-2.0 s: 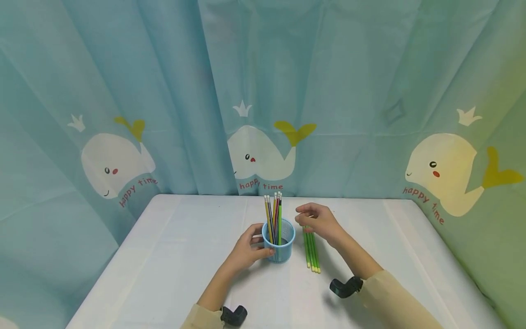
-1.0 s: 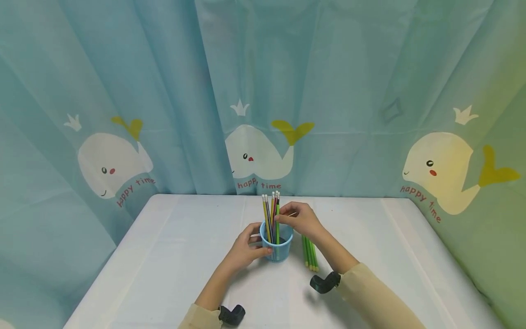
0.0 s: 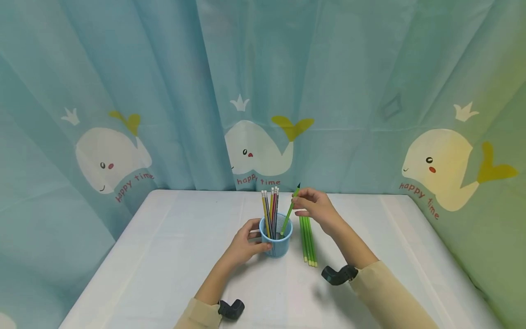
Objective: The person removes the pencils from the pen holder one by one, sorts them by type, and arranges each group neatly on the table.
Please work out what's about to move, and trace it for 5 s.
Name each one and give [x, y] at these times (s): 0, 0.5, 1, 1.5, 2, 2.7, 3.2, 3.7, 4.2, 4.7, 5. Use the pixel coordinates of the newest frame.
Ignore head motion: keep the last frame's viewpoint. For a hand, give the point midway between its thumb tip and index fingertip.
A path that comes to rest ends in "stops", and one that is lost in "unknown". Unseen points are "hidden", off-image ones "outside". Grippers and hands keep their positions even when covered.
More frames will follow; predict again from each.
green pencil: [290, 209] [301, 201] [307, 202] [310, 206] [316, 211] [324, 224] [326, 232] [318, 238] [314, 226] stops
right hand: [294, 199] [305, 187] [311, 187] [313, 190] [316, 196] [323, 208] [324, 215] [318, 221] [315, 219] [288, 224] [282, 228]

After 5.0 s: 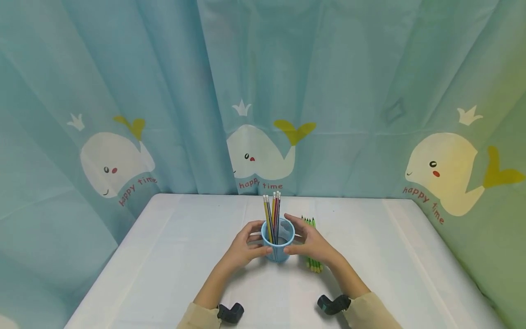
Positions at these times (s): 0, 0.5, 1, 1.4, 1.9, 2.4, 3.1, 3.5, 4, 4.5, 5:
yellow striped pencil: [267, 219] [267, 219] [267, 219] [268, 220] [266, 219] [261, 218] [250, 210] [243, 209] [233, 208] [229, 218] [230, 227]
left hand: [269, 236] [264, 226] [266, 215] [268, 216] [265, 216] [258, 210] [246, 202] [238, 199] [228, 200] [227, 208] [230, 214]

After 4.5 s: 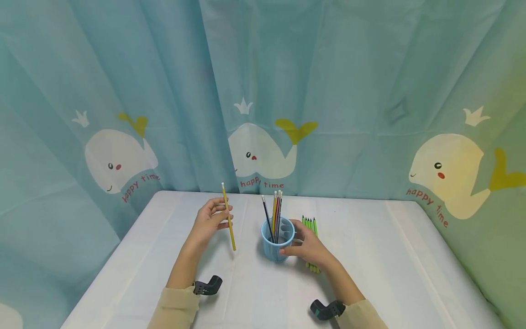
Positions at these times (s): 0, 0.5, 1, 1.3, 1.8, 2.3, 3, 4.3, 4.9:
yellow striped pencil: [228, 217] [230, 225] [225, 230] [223, 234] [223, 238] stops
dark blue striped pencil: [268, 219] [268, 219] [268, 219] [268, 219] [268, 219] [268, 219] [268, 219] [264, 221] [255, 216]
left hand: [227, 206] [230, 213] [228, 219] [227, 223] [228, 226] [234, 215] [250, 199] [261, 214] [250, 206]

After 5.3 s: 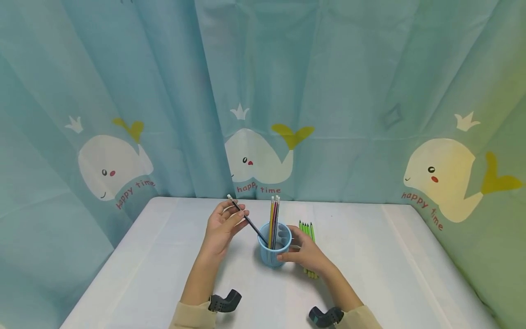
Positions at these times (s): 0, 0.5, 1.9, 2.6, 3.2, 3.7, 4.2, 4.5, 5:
dark blue striped pencil: [248, 220] [242, 217] [221, 221] [214, 234] [211, 241] [218, 244] stops
left hand: [240, 208] [234, 205] [215, 205] [213, 213] [213, 220] [213, 221] [220, 213] [231, 211] [256, 218]

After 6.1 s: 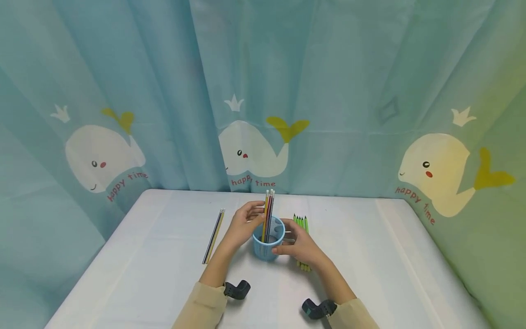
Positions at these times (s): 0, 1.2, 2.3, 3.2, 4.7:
yellow striped pencil: [265, 217] [257, 216] [244, 212] [227, 207] [203, 233]
left hand: [265, 209] [257, 212] [240, 203] [222, 195] [207, 215]

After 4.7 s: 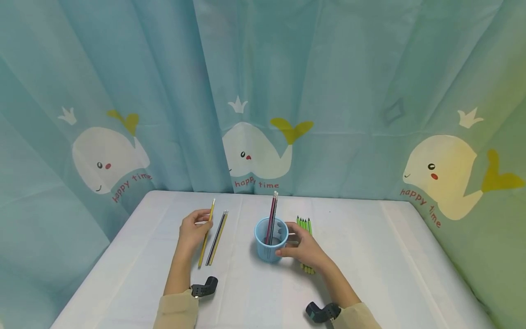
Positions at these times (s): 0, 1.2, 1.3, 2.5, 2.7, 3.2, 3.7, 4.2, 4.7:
left hand: [210, 216] [213, 223] [215, 219] [261, 210] [268, 213] [271, 216] [271, 218] [267, 217] [263, 211]

